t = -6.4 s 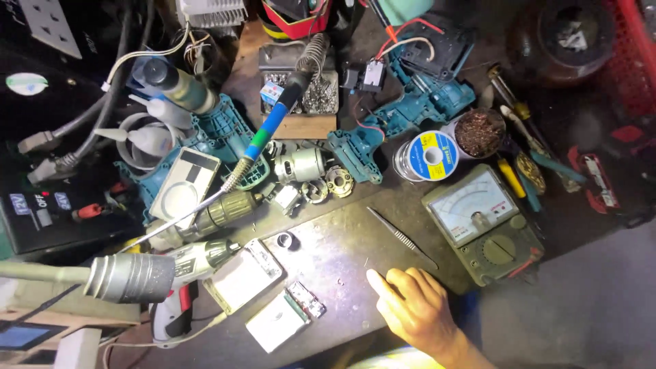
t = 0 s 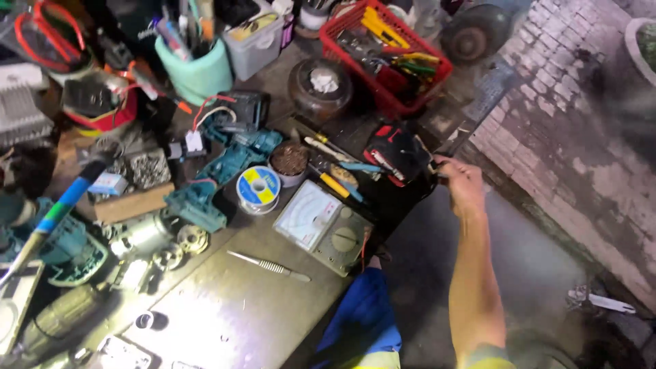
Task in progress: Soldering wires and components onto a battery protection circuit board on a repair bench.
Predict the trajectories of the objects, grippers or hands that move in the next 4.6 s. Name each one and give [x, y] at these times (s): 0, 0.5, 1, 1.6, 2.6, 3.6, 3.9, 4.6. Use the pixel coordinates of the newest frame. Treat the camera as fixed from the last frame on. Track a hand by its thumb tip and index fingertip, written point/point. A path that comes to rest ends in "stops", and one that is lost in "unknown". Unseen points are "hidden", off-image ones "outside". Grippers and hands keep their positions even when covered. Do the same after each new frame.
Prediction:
wooden-handled soldering iron: [437, 165] [432, 149] [404, 241] [277, 365] [272, 356] [279, 347] [274, 354] [276, 353]
right hand: [439, 171]/[432, 159] [434, 170]/[440, 161] [412, 258]/[421, 250] outside/[294, 350] outside/[290, 342] stops

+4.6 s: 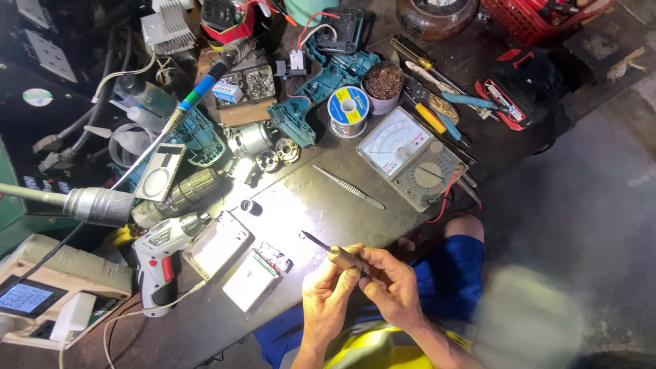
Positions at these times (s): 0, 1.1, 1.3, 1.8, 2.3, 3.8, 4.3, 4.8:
wooden-handled soldering iron: [342, 258] [392, 245] [397, 254] [382, 240] [400, 231] [393, 240] [362, 211] [318, 254]
left hand: [355, 270]/[359, 250] [387, 268]/[386, 274] [392, 271]/[382, 283] [384, 273]/[380, 251] [329, 264]/[334, 252] [506, 146]/[511, 150] [281, 258]/[280, 262] [317, 303]/[310, 290]
right hand: [364, 280]/[357, 254] [437, 251]/[415, 255] [444, 278]/[423, 275] [455, 266]/[423, 243] [400, 247]/[413, 241] [377, 234]/[382, 237] [363, 233]/[367, 218] [321, 287]/[330, 262]

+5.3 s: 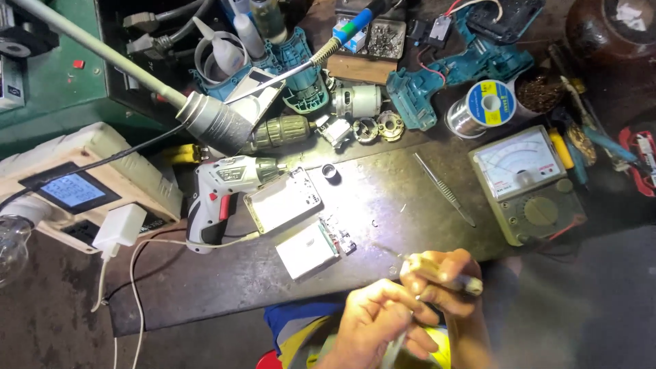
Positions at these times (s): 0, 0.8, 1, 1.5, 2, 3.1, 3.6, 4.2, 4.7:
wooden-handled soldering iron: [422, 266] [430, 237] [426, 228] [400, 217] [388, 207] [443, 215] [440, 217] stops
silver battery pack with circuit board: [313, 248] [313, 248] [313, 248] [328, 240] [328, 248] [354, 261] [348, 265] stops
plain metal tweezers: [396, 343] [331, 286] [332, 273] [276, 270] [280, 297] [338, 266] [348, 237] [345, 241] [306, 266]
left hand: [408, 309]/[416, 307] [349, 277]/[355, 262] [340, 267]/[362, 246] [302, 257]/[309, 244] [304, 285]/[309, 275] [361, 253]/[371, 241] [360, 234]/[370, 222] [362, 235]/[367, 226] [327, 248]/[329, 243]
right hand: [424, 291]/[446, 277] [425, 258]/[442, 248] [421, 251]/[436, 239] [390, 238]/[399, 228] [393, 226]/[384, 210] [423, 235]/[447, 226] [421, 234]/[444, 225] [434, 240]/[449, 232] [468, 242]/[457, 227]

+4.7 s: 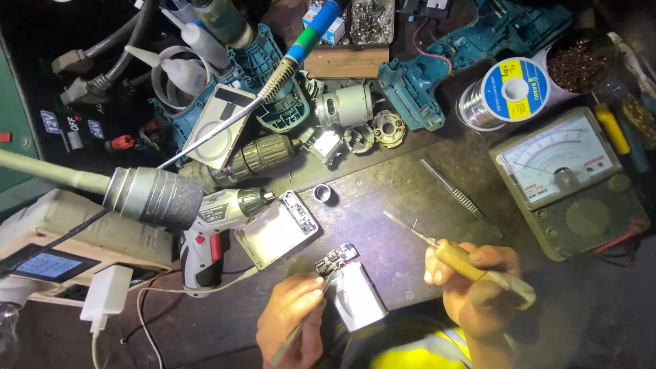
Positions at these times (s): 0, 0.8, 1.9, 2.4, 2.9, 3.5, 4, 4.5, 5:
wooden-handled soldering iron: [453, 256] [423, 275] [419, 278] [421, 277] [421, 274] [424, 278] [413, 263] [425, 267] [439, 274]
plain metal tweezers: [297, 330] [328, 313] [327, 304] [327, 303] [330, 302] [332, 306] [368, 319] [379, 326] [397, 317]
tiny red wire piece: [366, 256] [342, 269] [345, 268] [346, 267] [345, 267] [346, 270] [377, 301] [391, 296] hidden
left hand: [320, 303]/[323, 295] [340, 301]/[338, 291] [336, 297]/[335, 286] [339, 293]/[336, 284] [340, 295]/[338, 283] [340, 301]/[340, 289] [365, 334]/[368, 341] [374, 342]/[374, 342] [394, 314]/[403, 297]
right hand: [491, 287]/[475, 264] [442, 298]/[431, 267] [438, 290]/[411, 297] [441, 288]/[414, 296] [439, 288]/[413, 295] [435, 289]/[413, 297] [390, 291]/[412, 280] [399, 294]/[407, 287] [414, 291]/[448, 296]

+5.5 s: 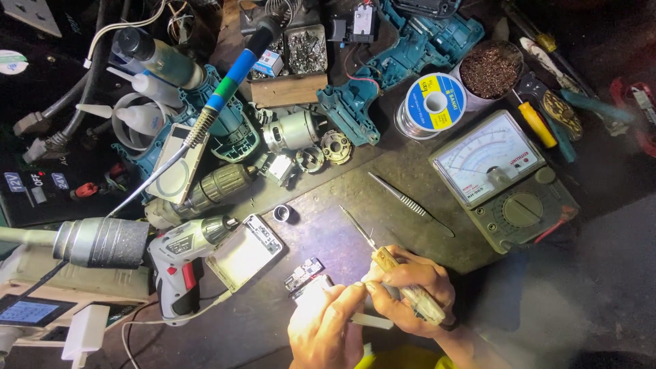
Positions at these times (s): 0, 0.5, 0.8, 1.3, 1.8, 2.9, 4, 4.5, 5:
wooden-handled soldering iron: [387, 262] [385, 257] [387, 257] [370, 260] [363, 257] [361, 261] [360, 279] [329, 278] [365, 264]
plain metal tweezers: [367, 321] [377, 325] [326, 330] [301, 354] [307, 363] [316, 353] [281, 347] [281, 346] [274, 348]
tiny red wire piece: hidden hidden hidden hidden hidden [339, 290] [311, 289] [310, 292] [305, 290]
left hand: [349, 305]/[359, 286] [349, 316]/[360, 287] [333, 311]/[322, 294] outside/[306, 363] [315, 356]/[324, 343] [340, 339]/[333, 321] [301, 315]/[302, 308] [292, 336]/[303, 313] [295, 316]/[300, 307]
right hand: [371, 280]/[391, 280] [371, 276]/[389, 276] [371, 281]/[392, 273] [357, 289]/[372, 274] [349, 286]/[362, 269] [349, 288]/[363, 273] [349, 295]/[363, 298] [325, 296]/[324, 290] [368, 289]/[363, 278]

